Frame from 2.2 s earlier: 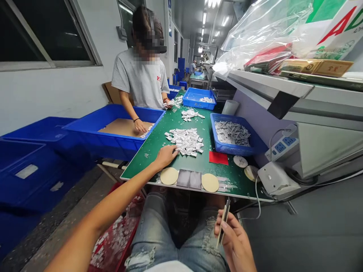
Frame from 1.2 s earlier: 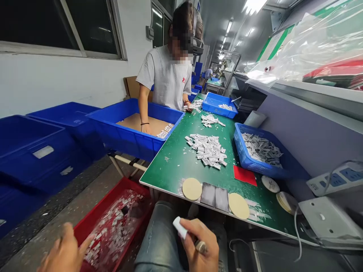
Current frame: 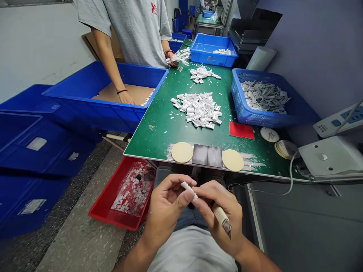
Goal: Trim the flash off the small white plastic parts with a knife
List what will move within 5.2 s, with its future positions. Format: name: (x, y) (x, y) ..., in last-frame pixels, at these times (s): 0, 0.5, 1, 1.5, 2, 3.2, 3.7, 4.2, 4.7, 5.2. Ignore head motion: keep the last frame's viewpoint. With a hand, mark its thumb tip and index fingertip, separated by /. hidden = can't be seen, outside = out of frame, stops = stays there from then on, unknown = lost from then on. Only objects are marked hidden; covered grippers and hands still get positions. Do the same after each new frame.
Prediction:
cream-handled utility knife: (221, 217) (216, 202) (235, 209) (204, 188) (202, 200) (197, 195) (198, 196) (204, 189) (196, 199) (197, 193)
small white plastic part: hidden hidden (190, 111) (180, 168) (180, 173) (185, 194) (186, 191) (187, 192) (180, 196) (180, 196)
left hand: (192, 191)/(191, 182) (109, 175)/(105, 176) (193, 115)/(193, 110) (174, 162)/(174, 167) (170, 176)/(173, 165) (181, 184)/(183, 182) (182, 182)/(183, 182) (182, 186)/(185, 180) (181, 186)/(177, 184) (183, 186)/(178, 184)
right hand: (196, 199)/(191, 190) (199, 193)/(195, 189) (218, 195)/(211, 194) (188, 179)/(188, 163) (189, 182)/(183, 171) (186, 208)/(201, 200) (189, 209)/(203, 204) (191, 194)/(190, 209) (182, 219)/(202, 200) (182, 209)/(204, 198)

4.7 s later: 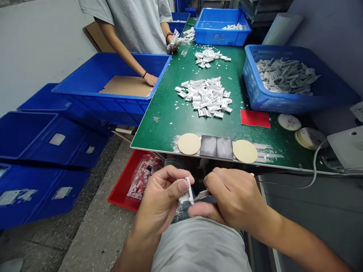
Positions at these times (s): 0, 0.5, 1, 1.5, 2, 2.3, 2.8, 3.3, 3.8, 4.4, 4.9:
cream-handled utility knife: (205, 194) (207, 188) (209, 191) (257, 205) (265, 201) (237, 179) (197, 196) (191, 197) (193, 193) (201, 196) (199, 193)
small white plastic part: (187, 192) (187, 192) (191, 190) (173, 124) (173, 120) (173, 119) stops
small white plastic part: hidden hidden hidden hidden (193, 109) (185, 118) (174, 168) (167, 196) (173, 196) (179, 186) (184, 192)
left hand: (188, 181)/(184, 179) (191, 181)/(185, 178) (195, 179)/(189, 177) (181, 119)/(178, 120) (194, 112)/(193, 113) (187, 118)/(188, 108) (173, 168)/(170, 160) (171, 188)/(173, 181) (178, 189)/(179, 183) (184, 182)/(183, 174) (179, 175)/(193, 174)
right hand: (191, 216)/(212, 195) (190, 205)/(214, 192) (197, 205)/(218, 193) (270, 229)/(254, 217) (260, 187)/(259, 197) (219, 175)/(216, 171) (184, 180)/(176, 170) (174, 217)/(196, 195) (178, 212)/(203, 195) (187, 210)/(200, 202) (189, 216)/(199, 195)

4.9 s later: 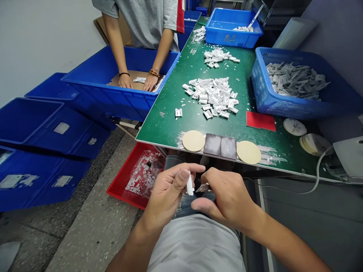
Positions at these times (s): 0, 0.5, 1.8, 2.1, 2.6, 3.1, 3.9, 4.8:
cream-handled utility knife: (204, 187) (203, 185) (230, 204) (240, 203) (250, 178) (232, 198) (214, 193) (219, 205)
small white plastic part: (189, 184) (192, 189) (178, 114) (179, 116) (181, 119) stops
small white plastic part: hidden hidden hidden (207, 105) (229, 174) (205, 171) (203, 194) (206, 190)
left hand: (186, 168)/(199, 169) (189, 173)/(204, 177) (181, 115)/(181, 111) (202, 111)/(204, 107) (217, 171)/(220, 167) (201, 171)/(198, 161) (198, 183)/(195, 175) (201, 181)/(197, 173)
right hand: (195, 207)/(203, 189) (194, 207)/(208, 187) (230, 218)/(226, 214) (239, 212)/(237, 214) (231, 176)/(223, 166) (212, 191)/(203, 180) (203, 215)/(220, 195) (213, 223)/(217, 206)

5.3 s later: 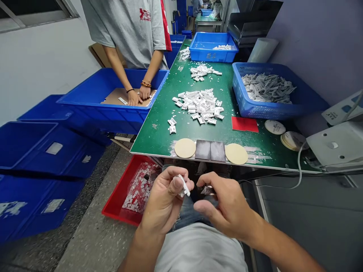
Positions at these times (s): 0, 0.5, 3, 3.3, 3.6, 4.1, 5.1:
cream-handled utility knife: (208, 190) (201, 190) hidden (192, 194) (195, 187) (197, 192) (201, 183)
small white plastic part: (184, 186) (184, 192) (162, 129) stops
small white plastic part: hidden hidden (172, 174) (172, 184) (173, 186) (178, 184) (179, 183)
left hand: (181, 178)/(183, 175) (189, 183)/(186, 178) (177, 168)/(174, 163) (178, 178)/(175, 172) (180, 180)/(176, 175) (185, 177)/(179, 173) (177, 175)/(179, 172)
right hand: (196, 203)/(198, 192) (186, 207)/(208, 192) unknown

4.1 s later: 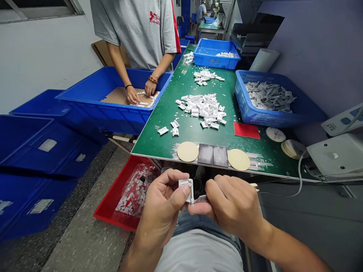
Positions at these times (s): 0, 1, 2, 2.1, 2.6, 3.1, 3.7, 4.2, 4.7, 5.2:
cream-handled utility knife: (204, 199) (208, 190) (202, 195) (203, 197) (218, 210) (244, 209) (226, 184) (211, 190) stops
small white plastic part: (187, 190) (188, 190) (191, 193) (192, 192) (159, 128) (168, 127) stops
small white plastic part: hidden hidden hidden hidden hidden (207, 123) (191, 156) (198, 187) (201, 188) (202, 187)
left hand: (193, 183)/(185, 178) (184, 180)/(186, 177) (188, 178)/(191, 179) (191, 180)/(193, 181) (164, 126)/(164, 128) (208, 126)/(204, 124) (187, 153)/(183, 145) (193, 181)/(193, 169) (195, 183)/(196, 171) (196, 181)/(196, 170)
right hand: (191, 209)/(213, 202) (199, 203)/(198, 193) (193, 208)/(210, 199) (194, 208)/(211, 201) (221, 221)/(217, 217) (247, 220)/(239, 219) (221, 188)/(218, 192) (202, 209)/(215, 193) (208, 209)/(217, 194) (208, 204)/(217, 196)

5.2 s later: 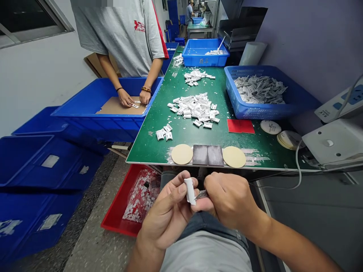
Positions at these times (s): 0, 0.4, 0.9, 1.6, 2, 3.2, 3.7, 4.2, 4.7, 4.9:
cream-handled utility knife: (202, 193) (211, 193) (198, 194) (195, 193) (197, 195) (259, 206) (221, 190) (200, 197) stops
small white plastic part: (190, 190) (186, 187) (179, 191) (179, 194) (181, 194) (160, 142) stops
small white plastic part: hidden hidden hidden hidden hidden (198, 125) (180, 178) (184, 195) stops
left hand: (185, 185)/(185, 174) (181, 185)/(178, 176) (177, 185)/(176, 176) (182, 189)/(181, 180) (184, 188)/(183, 178) (201, 124)/(196, 123) (183, 175)/(185, 158) (189, 191)/(186, 186) (190, 189)/(186, 185) (192, 189)/(186, 184)
right hand: (195, 208)/(209, 197) (197, 196)/(199, 202) (186, 215)/(198, 194) (182, 212)/(204, 195) (185, 210)/(206, 197) (263, 189)/(252, 196) (215, 198)/(212, 193) (187, 215)/(209, 199) (188, 207)/(210, 199) (190, 208)/(210, 200)

